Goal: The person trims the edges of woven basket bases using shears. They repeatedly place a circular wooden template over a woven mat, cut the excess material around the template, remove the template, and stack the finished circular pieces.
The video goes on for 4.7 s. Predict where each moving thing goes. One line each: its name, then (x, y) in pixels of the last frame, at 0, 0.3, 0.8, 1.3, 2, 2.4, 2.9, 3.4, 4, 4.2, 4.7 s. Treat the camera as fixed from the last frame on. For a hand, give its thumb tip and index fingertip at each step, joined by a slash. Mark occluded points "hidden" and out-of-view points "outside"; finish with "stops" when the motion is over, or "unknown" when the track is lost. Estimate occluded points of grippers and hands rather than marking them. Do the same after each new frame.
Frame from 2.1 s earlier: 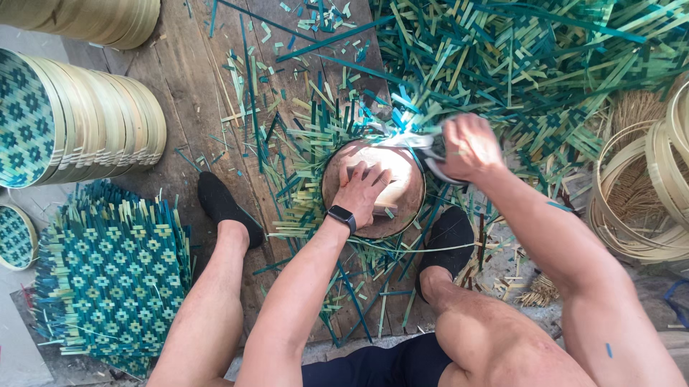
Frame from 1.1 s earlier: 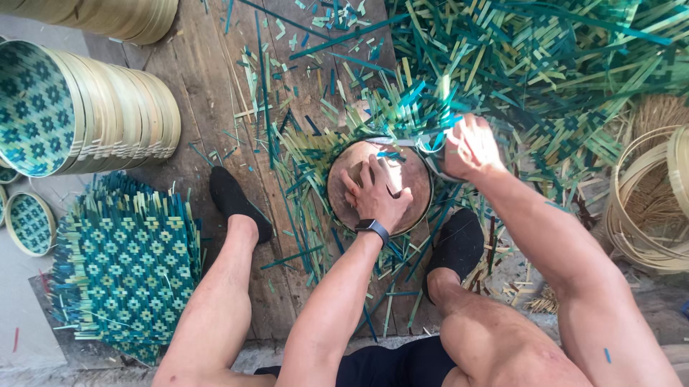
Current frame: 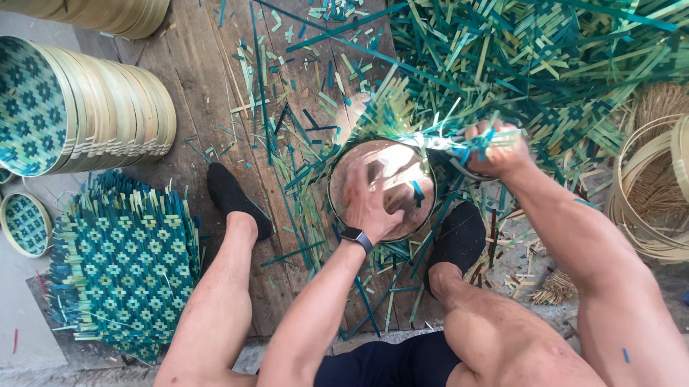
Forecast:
large metal shears: (448, 145) (427, 145) (436, 151) (430, 142) (443, 110) (554, 140) (541, 142) stops
round wooden template: (381, 190) (381, 191) (379, 192) (378, 192) (376, 194) (387, 186) (387, 192) (389, 190) (387, 166) stops
round teal woven base with rim: (381, 190) (381, 191) (378, 192) (378, 192) (375, 193) (386, 185) (388, 189) (389, 189) (386, 165) (387, 162) (383, 167)
teal woven offcut strip: hidden (399, 117) (416, 143) (433, 155) (445, 148) (520, 115) (656, 55) stops
left hand: (400, 213)/(382, 163) (396, 217)/(366, 163) (386, 226)/(380, 168) (371, 218)/(395, 176) (369, 215)/(400, 187) (357, 158)/(342, 142) (364, 152)/(357, 141) (359, 150)/(347, 142) (352, 199)/(350, 203) (371, 212)/(365, 212) (367, 211)/(361, 209)
right hand: (468, 148)/(473, 140) (447, 147)/(449, 129) (449, 145)/(452, 130) (457, 150)/(462, 133) (480, 134)/(483, 121) (544, 179)/(595, 151) (418, 154)/(424, 150) (423, 167)/(435, 157) (440, 173)/(443, 167) (440, 178)/(444, 178) (417, 204)/(390, 144)

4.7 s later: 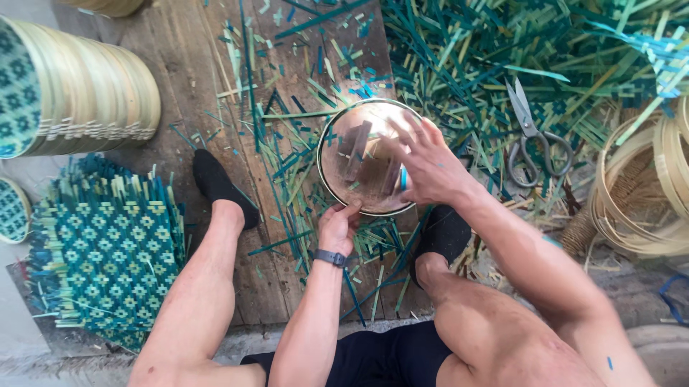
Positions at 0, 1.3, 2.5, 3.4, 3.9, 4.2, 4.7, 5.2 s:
round wooden template: (374, 157) (462, 161) (356, 151) hidden hidden hidden hidden hidden
round teal woven base with rim: (374, 157) (295, 139) outside stops
teal flower-patterned woven mat: (114, 255) (114, 255) (69, 274) (342, 172) (338, 161) (357, 148) (377, 155) (384, 161)
bundle of bamboo hoops: (647, 181) (647, 181) (647, 181) (647, 181) (647, 181) (647, 181) outside outside
left hand: (357, 203)/(351, 200) (303, 172)/(307, 170) (176, 259)/(152, 261) (359, 244)/(371, 229) (302, 178)/(298, 175) (309, 168)/(299, 168) (306, 162)/(281, 155) (296, 155)/(271, 152)
right hand: (408, 195)/(382, 133) (484, 179)/(479, 148) (413, 187)/(409, 185) (410, 164)/(410, 153) (401, 155)/(403, 145) (562, 128)/(567, 122) outside outside

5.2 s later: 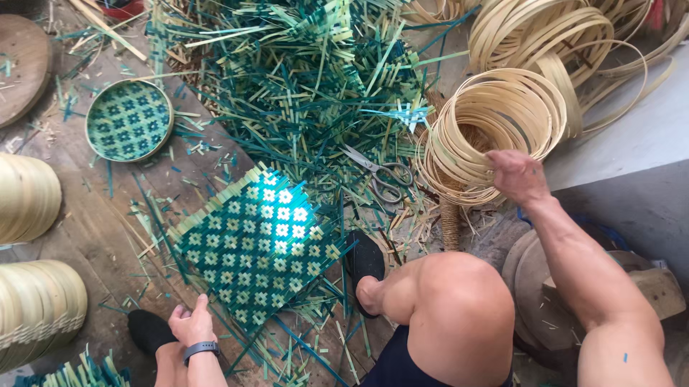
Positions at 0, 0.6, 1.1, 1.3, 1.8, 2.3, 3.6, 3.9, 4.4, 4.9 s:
thin bamboo hoop: hidden (422, 68) (226, 220) (272, 267) (154, 296) (294, 332) (204, 256) (205, 249) (231, 270) (220, 253)
bundle of bamboo hoops: (493, 133) (478, 165) stops
left hand: (204, 295)/(180, 306) (235, 250)/(210, 236) (248, 274)/(252, 252) (223, 278)/(243, 267) (162, 302)/(142, 293) (142, 271)/(190, 297) (64, 291)/(116, 287) (66, 281)/(98, 291) (106, 273)/(126, 297) (91, 272)/(117, 292)
right hand: (495, 157)/(487, 152) (490, 73)/(485, 78) (256, 259)/(199, 226) (237, 287)/(199, 286) (199, 279)/(182, 254) (205, 307)/(174, 310) (201, 165)/(183, 153) (238, 157)/(213, 142) (238, 178)/(228, 184) (253, 158)/(264, 188)

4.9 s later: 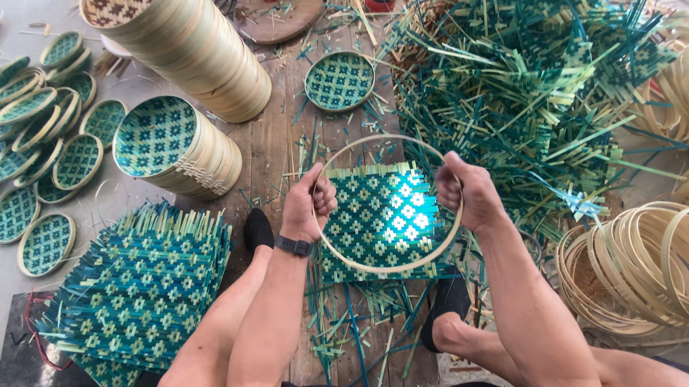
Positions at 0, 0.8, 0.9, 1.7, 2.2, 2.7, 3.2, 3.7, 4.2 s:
teal flower-patterned woven mat: (379, 223) (379, 223) (379, 223) (379, 223) (379, 223) (379, 223) (379, 223) (379, 223) (352, 189)
thin bamboo hoop: (388, 203) (382, 206) (383, 203) (364, 228) (367, 226) (365, 232) (370, 234) (369, 235) (371, 227)
left hand: (313, 165)/(315, 186) (306, 169)/(314, 185) (308, 171)/(317, 185) (320, 222)/(318, 223) (324, 232)/(321, 227) (323, 236)/(319, 229) (330, 235)/(326, 230) (327, 232)/(325, 233) (359, 190)/(357, 186)
right hand: (455, 154)/(445, 179) (419, 170)/(409, 161) (426, 161)/(415, 151) (408, 223)/(410, 212) (407, 220)/(411, 213) (407, 219)/(411, 217) (411, 221)/(414, 218) (410, 223)/(415, 219) (353, 273)/(349, 238)

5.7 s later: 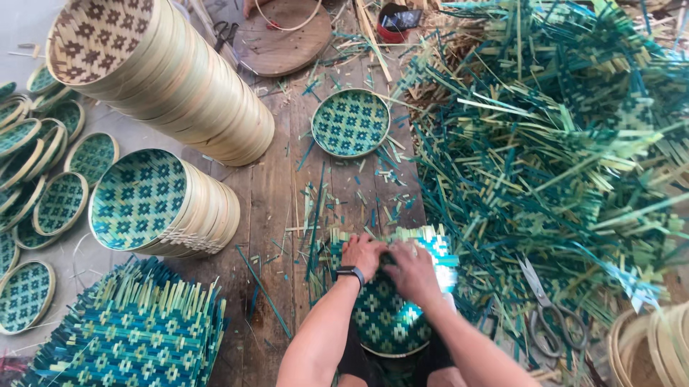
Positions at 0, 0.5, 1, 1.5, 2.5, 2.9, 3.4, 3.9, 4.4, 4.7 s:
teal flower-patterned woven mat: (392, 296) (390, 302) (388, 298) (389, 305) (386, 304) (393, 300) (392, 298) (377, 291) (383, 301) (397, 303)
thin bamboo hoop: (391, 303) (391, 307) (387, 302) (389, 307) (388, 307) (394, 302) (392, 298) (377, 292) hidden hidden
left hand: (382, 250)/(385, 248) (381, 249)/(380, 251) (385, 246)/(379, 250) (359, 257)/(354, 245) (343, 273)/(340, 283) (352, 285)/(336, 282) (336, 313)/(327, 306) (334, 271)/(338, 276) (313, 280)/(324, 283) (328, 288)/(319, 283)
right hand: (390, 270)/(392, 251) (405, 257)/(421, 253) (410, 251)/(416, 263) (365, 250)/(374, 251) (352, 254)/(382, 260) (388, 264)/(398, 252) (520, 332)/(536, 319) (417, 285)/(432, 292) (460, 271)/(441, 273) (384, 319)/(412, 272)

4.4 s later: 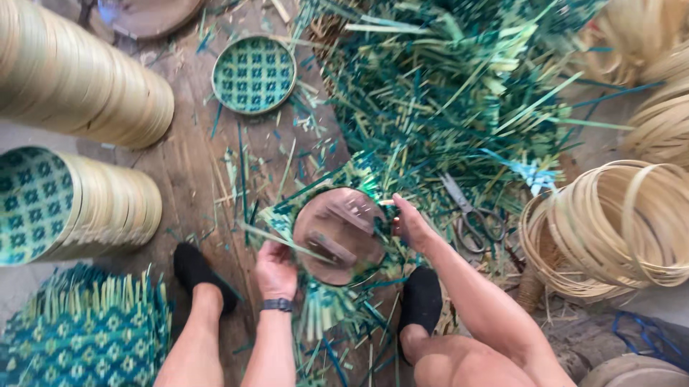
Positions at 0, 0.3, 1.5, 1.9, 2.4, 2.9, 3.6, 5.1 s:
large metal shears: (468, 211) (468, 211) (468, 212) (466, 237) (412, 244) (413, 219) (395, 213) (402, 206)
round wooden template: (339, 235) (342, 236) (353, 231) (348, 230) (348, 232) (349, 231) (351, 237) (347, 243)
teal flower-patterned woven mat: (336, 239) (343, 238) (353, 232) (349, 232) (349, 235) (348, 234) (347, 241) (344, 244)
left hand: (264, 238)/(277, 238) (283, 242)/(276, 239) (371, 223)/(336, 213) (361, 229)/(313, 221) (364, 231)/(315, 221) (365, 234)/(316, 221) (368, 245)/(328, 214) (349, 265)/(365, 233)
right hand: (398, 192)/(383, 199) (334, 255)/(348, 206) (466, 238)/(490, 221) (465, 267)/(476, 260) (415, 261)/(432, 266) (425, 230)/(435, 222) (401, 223)/(412, 205) (417, 211)/(421, 200)

